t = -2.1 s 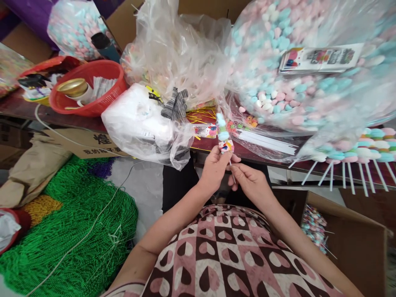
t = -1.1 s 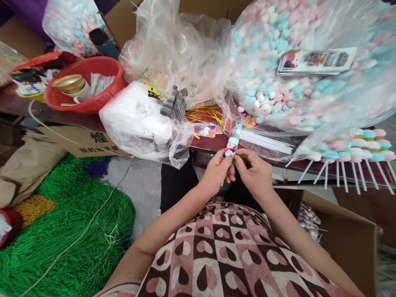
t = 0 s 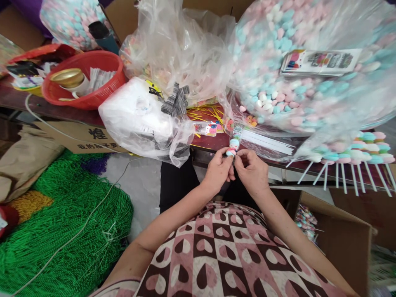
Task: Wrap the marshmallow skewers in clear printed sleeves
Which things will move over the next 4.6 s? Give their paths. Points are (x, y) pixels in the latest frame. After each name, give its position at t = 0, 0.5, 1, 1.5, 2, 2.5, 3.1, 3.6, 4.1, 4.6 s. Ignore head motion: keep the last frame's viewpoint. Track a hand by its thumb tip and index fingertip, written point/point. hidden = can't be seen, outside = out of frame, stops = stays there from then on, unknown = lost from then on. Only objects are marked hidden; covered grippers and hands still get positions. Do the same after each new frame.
pastel marshmallow skewer with blue tip: (233, 147) (233, 147) (233, 147) (234, 147) (235, 146) (232, 146) (237, 148) (240, 149) (228, 136) (232, 136)
clear printed sleeve: (235, 139) (235, 140) (235, 140) (236, 139) (237, 139) (235, 143) (239, 143) (242, 144) (228, 135) (232, 134)
left hand: (234, 155)/(232, 150) (234, 154)/(232, 150) (233, 156)/(231, 149) (233, 158)/(233, 149) (232, 158)/(232, 148) (226, 148)/(229, 152) (225, 156)/(229, 154) (228, 158)/(231, 159) (237, 160)/(235, 167) (231, 152)/(233, 158)
right hand: (237, 156)/(236, 154) (238, 156)/(235, 156) (238, 155)/(235, 149) (239, 153)/(235, 149) (239, 154)/(238, 154) (237, 160)/(234, 159) (225, 170)/(223, 175) (229, 169)/(226, 174) (235, 161)/(228, 161) (235, 163)/(229, 159)

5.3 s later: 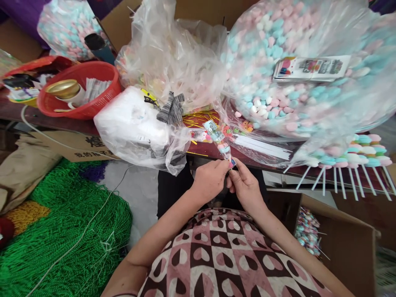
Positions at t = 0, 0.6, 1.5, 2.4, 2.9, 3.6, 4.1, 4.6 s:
pastel marshmallow skewer with blue tip: (220, 140) (217, 143) (211, 141) (231, 149) (183, 134) (186, 137) (196, 132) (204, 133)
clear printed sleeve: (218, 139) (216, 142) (211, 140) (234, 142) (183, 133) (186, 135) (195, 130) (204, 131)
gold twist tie: hidden hidden hidden hidden hidden (212, 119) (207, 132) (209, 142)
left hand: (226, 167)/(226, 170) (216, 152)/(219, 150) (231, 154)/(232, 157) (231, 162)/(231, 169) (190, 145)/(195, 151) (193, 146)/(198, 152) (203, 141)/(206, 148) (206, 142)/(208, 152)
right hand: (230, 169)/(227, 158) (230, 171)/(223, 163) (245, 163)/(240, 157) (227, 149)/(228, 143) (212, 122)/(213, 123) (215, 120)/(215, 123) (219, 124)/(220, 122) (215, 145)/(214, 142)

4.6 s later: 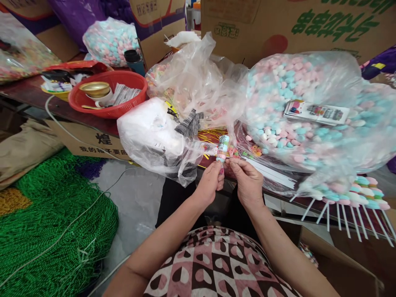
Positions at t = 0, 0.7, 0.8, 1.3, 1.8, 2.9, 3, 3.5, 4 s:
pastel marshmallow skewer with blue tip: (222, 151) (241, 159) (243, 160) (239, 157) (240, 158) (233, 160) (232, 158) (237, 155) (252, 162)
clear printed sleeve: (223, 148) (241, 157) (243, 158) (240, 156) (241, 156) (234, 158) (233, 157) (237, 154) (253, 162)
gold twist tie: (225, 159) (234, 175) (236, 177) (235, 173) (232, 171) (229, 171) (229, 171) (232, 170) (236, 173)
left hand: (224, 159)/(222, 169) (232, 170)/(233, 184) (232, 172)/(234, 186) (236, 169)/(239, 182) (234, 168)/(230, 177) (231, 167)/(228, 178) (230, 166)/(227, 178) (232, 168)/(227, 178) (236, 172)/(236, 172)
right hand: (231, 163)/(229, 160) (234, 172)/(232, 171) (236, 174)/(230, 166) (238, 169)/(236, 177) (238, 171)/(234, 177) (233, 174)/(230, 173) (233, 172)/(230, 171) (233, 171)/(231, 176) (237, 174)/(241, 181)

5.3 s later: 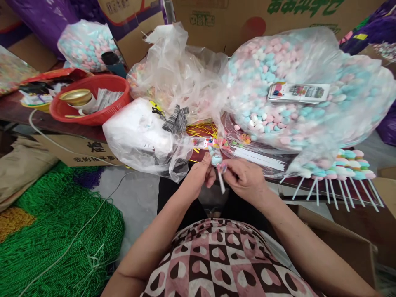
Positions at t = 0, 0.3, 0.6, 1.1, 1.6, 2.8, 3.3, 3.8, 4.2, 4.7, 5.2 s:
pastel marshmallow skewer with blue tip: (215, 156) (226, 186) (231, 160) (289, 213) (328, 233) hidden hidden hidden hidden hidden hidden
clear printed sleeve: (215, 154) (226, 189) (231, 160) (287, 214) (328, 233) hidden hidden hidden hidden hidden hidden
clear printed sleeve: (199, 143) (199, 143) (199, 143) (199, 143) (199, 143) (203, 141) (231, 146) (238, 160) (241, 163) (246, 165) (258, 166)
left hand: (211, 153)/(217, 177) (229, 178)/(239, 182) (228, 173)/(226, 155) (245, 185)/(248, 168) (241, 174)/(240, 167) (201, 137)/(201, 141) (234, 149)/(230, 153) (238, 161)/(230, 165) (237, 158)/(230, 166) (240, 158)/(231, 168) (251, 156)/(240, 167)
right hand: (225, 167)/(220, 169) (228, 164)/(227, 168) (237, 163)/(235, 165) (308, 212)/(300, 217) (326, 236)/(325, 235) (268, 209)/(260, 203) (238, 151)/(239, 150) (250, 156)/(251, 159) (251, 157)/(252, 173) (259, 159)/(256, 175) (325, 172)/(306, 180)

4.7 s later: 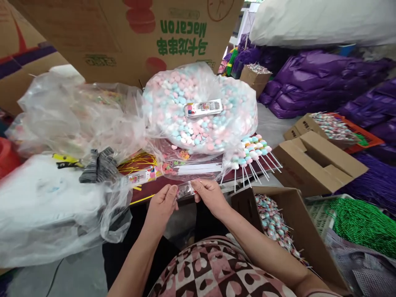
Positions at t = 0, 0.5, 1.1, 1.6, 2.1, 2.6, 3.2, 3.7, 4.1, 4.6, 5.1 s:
clear printed sleeve: (184, 190) (196, 186) (181, 190) (172, 196) (171, 199) (174, 196) (172, 197) (174, 204) (173, 207) (145, 185) (141, 179)
pastel marshmallow skewer with pink tip: (262, 144) (262, 144) (265, 143) (232, 170) (214, 187) (217, 184) (215, 189) (211, 191) (203, 199) (178, 193) (175, 194)
left hand: (177, 185)/(174, 198) (182, 180)/(181, 194) (169, 179)/(173, 193) (159, 187)/(170, 197) (159, 188)/(169, 198) (165, 191)/(171, 199) (165, 191)/(169, 201) (167, 195)/(169, 204) (165, 195)/(172, 195) (140, 190)/(158, 174) (165, 186)/(173, 183)
right hand: (190, 181)/(196, 195) (235, 171)/(232, 180) (279, 151)/(276, 156) (248, 182)/(246, 180) (235, 193)/(232, 188) (237, 189)/(235, 184) (235, 192)/(233, 189) (229, 194)/(229, 190) (223, 198)/(222, 198) (202, 202)/(200, 204) (194, 207)/(192, 211)

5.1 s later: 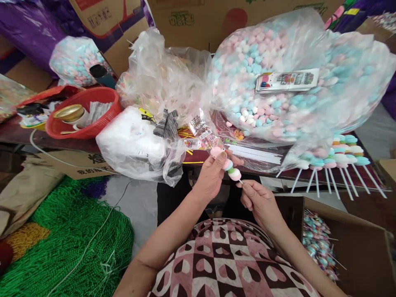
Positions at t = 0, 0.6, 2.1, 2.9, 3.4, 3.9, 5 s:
clear printed sleeve: (207, 138) (199, 142) (200, 152) (199, 146) (201, 150) (201, 153) (204, 156)
pastel marshmallow skewer with pink tip: (227, 164) (220, 167) (217, 174) (220, 170) (218, 171) (215, 172) (211, 166)
left hand: (227, 151)/(231, 153) (216, 143)/(221, 148) (209, 150)/(217, 157) (221, 153)/(223, 154) (215, 155)/(220, 152) (212, 156)/(217, 148) (213, 162)/(216, 153)
right hand: (243, 183)/(236, 186) (236, 186)/(231, 192) (231, 189)/(229, 197) (232, 185)/(227, 185) (232, 185)/(226, 187) (230, 186)/(225, 191) (226, 188)/(222, 191)

